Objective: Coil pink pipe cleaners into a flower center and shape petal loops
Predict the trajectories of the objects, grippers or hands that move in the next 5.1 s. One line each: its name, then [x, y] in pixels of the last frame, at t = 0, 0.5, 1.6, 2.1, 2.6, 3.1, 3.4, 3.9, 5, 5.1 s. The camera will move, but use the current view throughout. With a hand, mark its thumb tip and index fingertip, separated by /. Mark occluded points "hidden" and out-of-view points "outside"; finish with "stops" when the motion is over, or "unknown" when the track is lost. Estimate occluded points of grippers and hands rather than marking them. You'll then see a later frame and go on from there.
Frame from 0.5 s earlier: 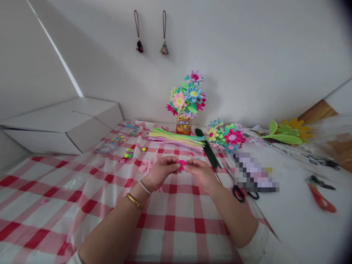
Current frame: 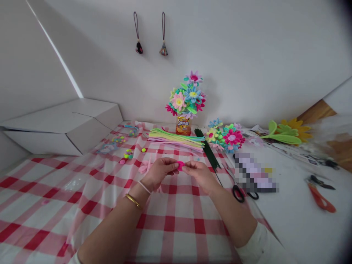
magenta pipe cleaner coil: [180, 166] [179, 175] [179, 167] [180, 170] [180, 173] [181, 169] [175, 169] hidden [173, 167] [173, 167]
left hand: [180, 164]/[180, 164] [172, 162]/[171, 162] [178, 168]/[178, 168] [178, 168]/[179, 170] [178, 174]/[179, 173] [179, 171]/[179, 172] [166, 157]/[165, 159] [156, 151]/[157, 153] [144, 166]/[145, 167] [144, 168]/[146, 166]
right hand: [184, 167]/[182, 168] [188, 165]/[184, 163] [183, 168]/[181, 165] [183, 168]/[182, 167] [182, 170]/[181, 169] [183, 168]/[181, 168] [177, 167]/[176, 167] [169, 182]/[168, 168] [195, 160]/[192, 158] [194, 160]/[192, 158]

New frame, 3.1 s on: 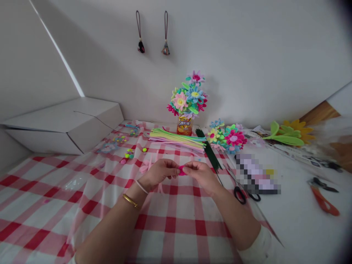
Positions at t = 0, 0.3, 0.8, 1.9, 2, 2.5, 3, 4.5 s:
magenta pipe cleaner coil: [182, 170] [176, 169] hidden [174, 168] [174, 168] [174, 168] [174, 168] hidden
short light pink pipe cleaners: [161, 188] [161, 188] [161, 188] [161, 188] [161, 188] [161, 188] [161, 188] [172, 184]
left hand: [181, 171]/[180, 173] [168, 157]/[167, 160] [158, 151]/[158, 153] [145, 166]/[146, 167] [145, 168]/[147, 167] [149, 172]/[147, 173] [155, 168]/[155, 168] [182, 174]/[180, 176]
right hand: [184, 168]/[183, 168] [178, 167]/[177, 167] [170, 183]/[169, 169] [196, 161]/[193, 159] [196, 161]/[193, 159] [195, 163]/[191, 162] [195, 163]/[191, 163] [184, 171]/[183, 172]

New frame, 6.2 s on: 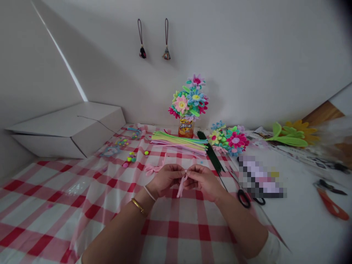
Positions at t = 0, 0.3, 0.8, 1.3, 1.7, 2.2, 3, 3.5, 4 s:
short light pink pipe cleaners: [182, 183] [181, 182] [181, 186] [182, 182] [180, 183] [179, 182] [188, 166] stops
right hand: [187, 172]/[189, 173] [188, 171]/[188, 172] [187, 173]/[185, 173] [189, 170]/[188, 171] [188, 173]/[185, 172] [188, 172]/[186, 174] [198, 161]/[196, 161] stops

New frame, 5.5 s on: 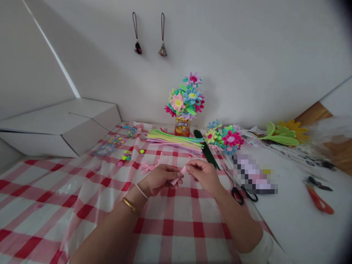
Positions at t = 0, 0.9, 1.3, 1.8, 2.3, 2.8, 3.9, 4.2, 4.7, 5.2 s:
short light pink pipe cleaners: [180, 174] [174, 179] [181, 176] [182, 169] [184, 163] [181, 161] [187, 181] [186, 169] [182, 169] [182, 173]
left hand: [183, 174]/[184, 176] [178, 176]/[179, 179] [180, 177]/[181, 182] [181, 170]/[182, 174] [185, 170]/[189, 170] [183, 166]/[184, 166] [187, 182]/[186, 188] [182, 172]/[182, 179] [180, 166]/[182, 172] [183, 168]/[183, 173]
right hand: [188, 166]/[186, 167] [184, 175]/[183, 159] [186, 175]/[185, 160] [188, 168]/[187, 159] [189, 166]/[194, 159] [189, 165]/[194, 158] [190, 166]/[187, 163] [191, 166]/[190, 163] [186, 168]/[185, 170] [183, 173]/[185, 173]

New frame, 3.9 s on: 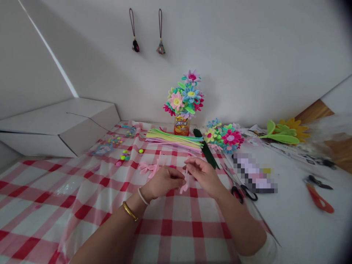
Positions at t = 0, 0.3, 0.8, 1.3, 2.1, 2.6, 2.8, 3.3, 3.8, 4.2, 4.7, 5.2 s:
short light pink pipe cleaners: [185, 181] [184, 169] [180, 168] [180, 173] [181, 172] [180, 173] [179, 179] [179, 177] [178, 178] [180, 178] [182, 171] [184, 173]
left hand: [185, 182]/[184, 188] [181, 172]/[181, 178] [179, 166]/[180, 172] [181, 168]/[181, 173] [181, 167]/[181, 171] [181, 174]/[180, 176] [180, 178]/[180, 180] [181, 175]/[179, 178] [180, 178]/[178, 180] [181, 179]/[179, 182] [181, 173]/[183, 176] [184, 177]/[183, 181]
right hand: [188, 165]/[186, 162] [190, 165]/[189, 163] [185, 168]/[184, 169] [182, 172]/[183, 172] [183, 170]/[183, 172] [182, 174]/[180, 174] [182, 177]/[179, 178] [182, 179]/[178, 176] [182, 180]/[179, 184] [186, 184]/[187, 191] [184, 172]/[186, 179] [185, 173]/[189, 182]

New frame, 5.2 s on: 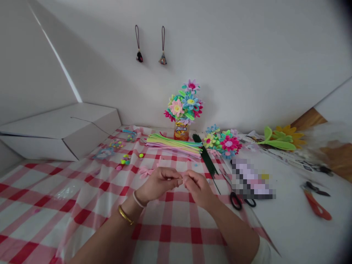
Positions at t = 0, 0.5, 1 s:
left hand: [183, 182]/[183, 186] [178, 172]/[178, 174] [177, 172]/[176, 172]
right hand: [185, 178]/[188, 186] [184, 171]/[184, 177] [185, 172]/[184, 176]

